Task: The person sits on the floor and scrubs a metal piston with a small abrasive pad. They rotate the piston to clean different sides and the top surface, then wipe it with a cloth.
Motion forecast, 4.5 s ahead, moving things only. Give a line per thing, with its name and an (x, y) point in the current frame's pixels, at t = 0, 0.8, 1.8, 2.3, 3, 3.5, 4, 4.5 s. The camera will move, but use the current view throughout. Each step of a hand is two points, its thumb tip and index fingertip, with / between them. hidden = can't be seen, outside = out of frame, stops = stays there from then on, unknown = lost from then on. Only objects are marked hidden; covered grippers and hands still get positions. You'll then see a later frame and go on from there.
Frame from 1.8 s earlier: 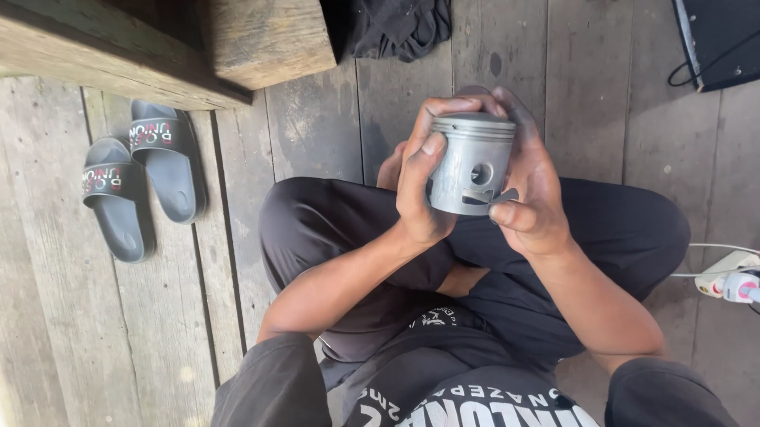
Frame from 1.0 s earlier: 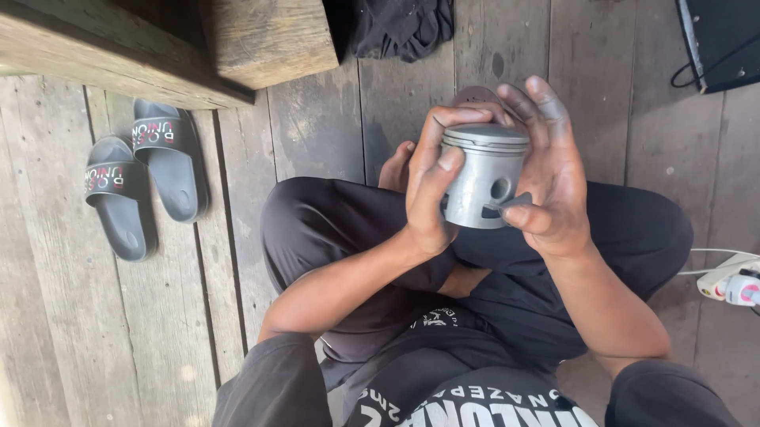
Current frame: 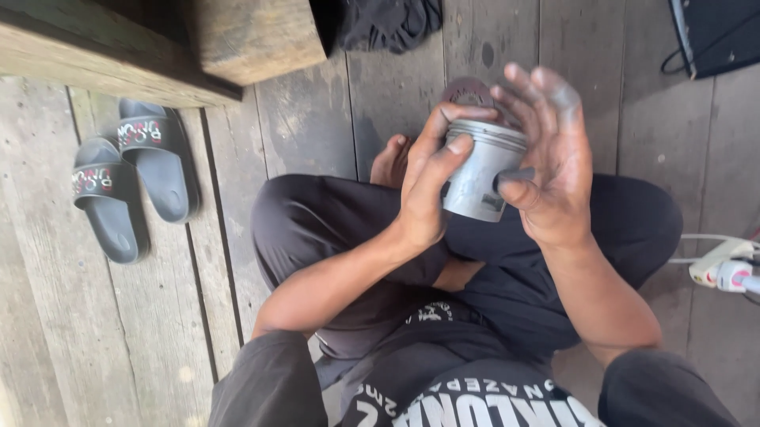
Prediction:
silver metal piston: (482, 170) (472, 171) (481, 174) (447, 184) (442, 196) (434, 148) (435, 113) (451, 123)
small dark abrasive pad: (514, 178) (500, 195) (522, 179) (493, 219) (490, 208) (616, 143) (572, 86) (566, 98)
left hand: (459, 147)/(489, 118) (468, 163)/(480, 114) (471, 158)/(486, 117) (418, 160)/(459, 121) (440, 186)/(447, 129) (410, 137)/(438, 88) (421, 121)/(434, 57) (436, 137)/(455, 65)
right hand: (500, 197)/(538, 74) (483, 210)/(499, 77) (506, 189)/(538, 113) (487, 232)/(511, 218) (474, 225)/(515, 222) (608, 165)/(647, 143) (559, 104)/(604, 101) (563, 142)/(579, 104)

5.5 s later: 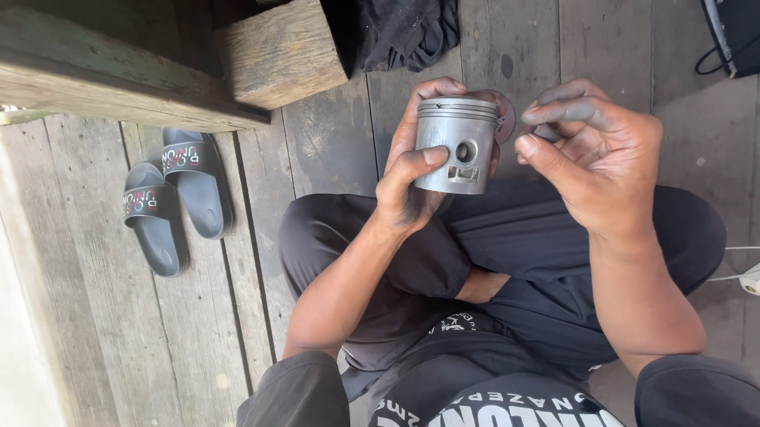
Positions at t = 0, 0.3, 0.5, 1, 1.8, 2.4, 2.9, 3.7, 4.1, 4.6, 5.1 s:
silver metal piston: (455, 145) (449, 146) (448, 149) (452, 145) (466, 150) (467, 146) (471, 162) (475, 157) (464, 149) (470, 159) (465, 151)
small dark abrasive pad: (546, 133) (554, 133) (539, 132) (544, 117) (530, 147) (517, 131) (516, 142) (507, 176) (540, 161) (501, 159) (477, 136)
left hand: (438, 161)/(460, 88) (433, 162)/(450, 88) (438, 169)/(452, 88) (429, 163)/(452, 88) (458, 174)/(458, 93) (479, 163)/(465, 89) (491, 183)/(465, 111) (452, 128)/(481, 114) (439, 116)/(470, 108) (450, 128)/(478, 121) (442, 125)/(465, 119)
right hand: (525, 147)/(534, 123) (522, 144)/(534, 124) (507, 150)/(516, 129) (541, 134)/(531, 101) (520, 157)/(548, 136) (511, 138)/(520, 130) (503, 141)/(519, 143) (498, 177)/(507, 173) (552, 177)/(562, 157) (493, 163)/(501, 157) (455, 187)/(480, 140)

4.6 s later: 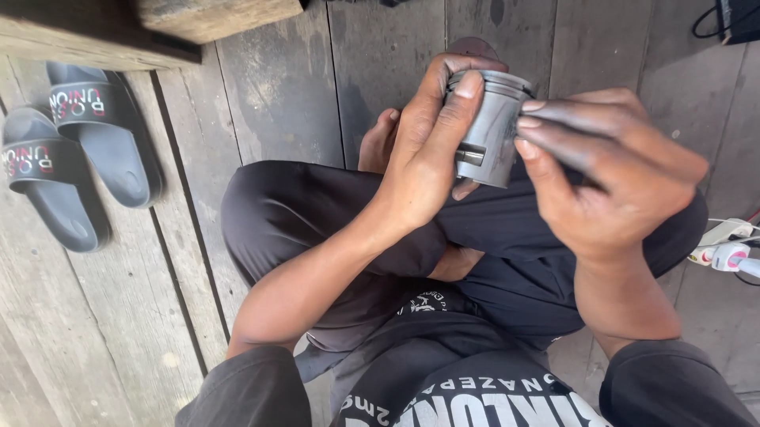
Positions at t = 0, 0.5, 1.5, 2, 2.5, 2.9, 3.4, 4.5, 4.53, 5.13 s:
silver metal piston: (487, 128) (479, 116) (490, 126) (489, 140) (488, 137) (488, 140) (479, 144) (478, 154) (477, 150) (459, 147)
small dark abrasive pad: (522, 128) (497, 96) hidden hidden hidden hidden hidden hidden hidden hidden
left hand: (466, 85)/(500, 74) (453, 79)/(480, 68) (457, 81)/(498, 88) (458, 91)/(498, 94) (453, 86)/(493, 80) (456, 89)/(498, 85) (454, 92)/(494, 91) (457, 101)/(498, 102) (454, 100)/(495, 100) (437, 88)/(470, 97)
right hand: (511, 132)/(524, 127) (463, 165)/(499, 102) (498, 279)/(474, 185) (541, 240)/(520, 136) (519, 264)/(497, 138) (521, 267)/(493, 158) (521, 249)/(493, 143) (510, 289)/(468, 186) (512, 289)/(470, 178) (495, 316)/(467, 188)

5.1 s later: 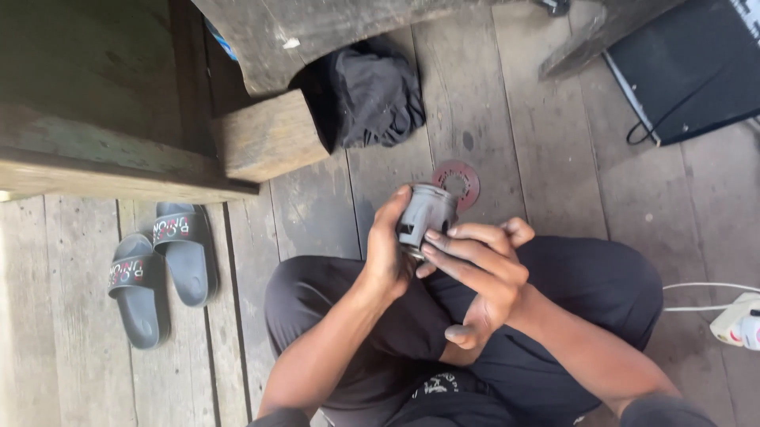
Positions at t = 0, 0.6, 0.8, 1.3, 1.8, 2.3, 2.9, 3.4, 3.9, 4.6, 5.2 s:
silver metal piston: (426, 221) (429, 223) (432, 223) (431, 221) (432, 219) (432, 213) (431, 210) (435, 214) (444, 217) (440, 217) (440, 211)
left hand: (404, 184)/(430, 189) (406, 194)/(434, 193) (408, 191)/(439, 192) (407, 184)/(434, 179) (406, 185)/(433, 179) (408, 186)/(436, 178) (410, 187)/(433, 178) (413, 187)/(438, 174) (466, 244)/(437, 175) (472, 249)/(434, 176) (476, 244)/(435, 171)
right hand: (448, 330)/(423, 242) (456, 305)/(434, 224) (462, 297)/(436, 224) (470, 311)/(441, 224) (464, 334)/(433, 242) (457, 327)/(433, 245) (453, 305)/(435, 220) (444, 313)/(435, 224) (457, 316)/(432, 216) (467, 319)/(436, 215) (471, 315)/(441, 215)

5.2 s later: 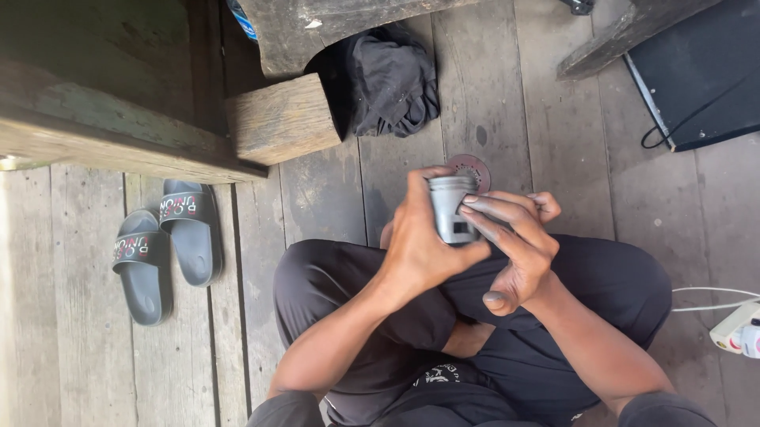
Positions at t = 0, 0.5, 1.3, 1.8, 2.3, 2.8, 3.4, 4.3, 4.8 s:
left hand: (489, 244)/(450, 170) (479, 233)/(439, 167) (485, 234)/(441, 167) (485, 262)/(453, 195) (486, 255)/(454, 195) (495, 256)/(448, 206) (486, 245)/(445, 196) (489, 242)/(451, 196) (485, 239)/(452, 187)
right hand: (484, 313)/(456, 213) (476, 310)/(450, 210) (479, 310)/(452, 212) (496, 314)/(463, 213) (519, 337)/(460, 231) (510, 327)/(460, 232) (513, 326)/(462, 222) (492, 315)/(460, 219) (505, 326)/(460, 226)

